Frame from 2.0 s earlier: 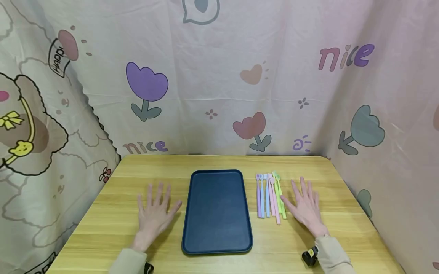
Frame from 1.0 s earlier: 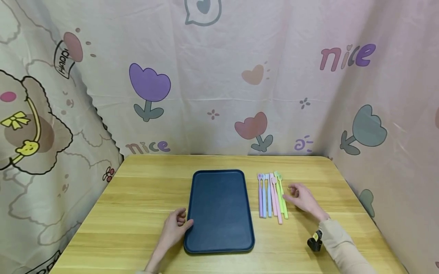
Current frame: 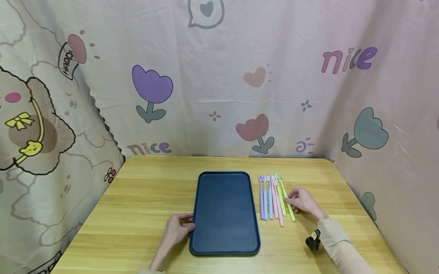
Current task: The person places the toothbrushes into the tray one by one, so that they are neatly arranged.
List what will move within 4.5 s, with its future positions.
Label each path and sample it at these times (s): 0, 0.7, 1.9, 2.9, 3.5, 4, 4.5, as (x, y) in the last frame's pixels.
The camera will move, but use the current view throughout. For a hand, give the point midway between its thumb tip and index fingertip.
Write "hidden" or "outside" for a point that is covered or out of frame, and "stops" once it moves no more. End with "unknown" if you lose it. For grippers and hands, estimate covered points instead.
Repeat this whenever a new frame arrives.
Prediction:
green toothbrush: (287, 201) (287, 197) (247, 198) (216, 205) (211, 207) stops
right hand: (284, 202) (284, 201) (242, 202) (210, 209) (205, 210) (203, 210) (201, 212)

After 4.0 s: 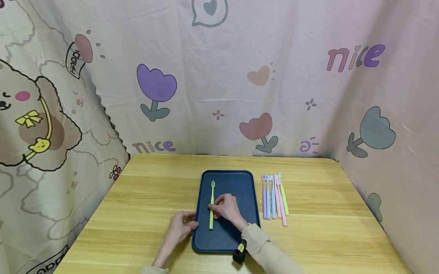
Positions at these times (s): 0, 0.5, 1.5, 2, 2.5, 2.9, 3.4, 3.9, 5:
right hand: (206, 209) (204, 210) (202, 210) (219, 206) (285, 199) (285, 200) stops

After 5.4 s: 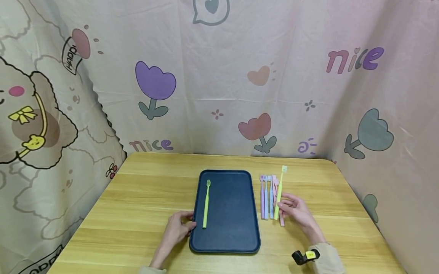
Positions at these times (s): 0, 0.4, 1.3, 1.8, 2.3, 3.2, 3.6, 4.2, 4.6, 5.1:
green toothbrush: (279, 194) (266, 197) (237, 201) (228, 202) (221, 202) (216, 203) stops
right hand: (274, 203) (261, 207) (231, 210) (222, 211) (214, 211) (209, 211) stops

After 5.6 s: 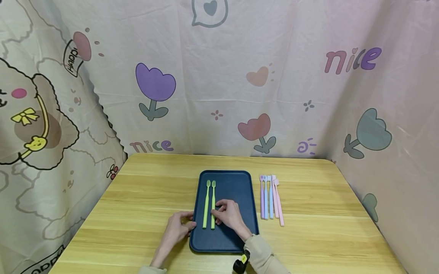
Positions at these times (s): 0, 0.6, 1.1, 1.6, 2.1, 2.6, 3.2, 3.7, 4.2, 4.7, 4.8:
right hand: (208, 210) (207, 210) (211, 208) (271, 201) (277, 204) (277, 204) (277, 205) (278, 205) (278, 205) (272, 204) (269, 204)

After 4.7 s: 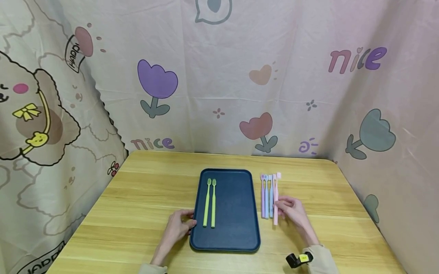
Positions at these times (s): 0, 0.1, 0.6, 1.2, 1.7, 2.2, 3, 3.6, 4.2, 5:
pink toothbrush: (276, 199) (274, 199) (257, 200) (236, 200) (227, 202) (223, 202) (221, 204) stops
right hand: (273, 204) (270, 203) (252, 206) (231, 206) (221, 207) (217, 208) (215, 209) stops

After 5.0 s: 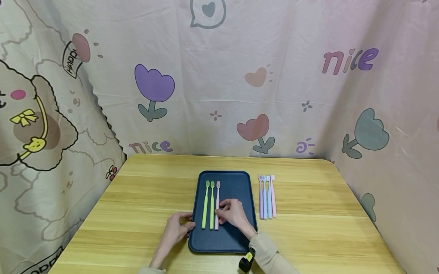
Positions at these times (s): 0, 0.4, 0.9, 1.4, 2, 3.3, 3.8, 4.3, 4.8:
right hand: (212, 211) (212, 211) (220, 209) (269, 199) (273, 200) stops

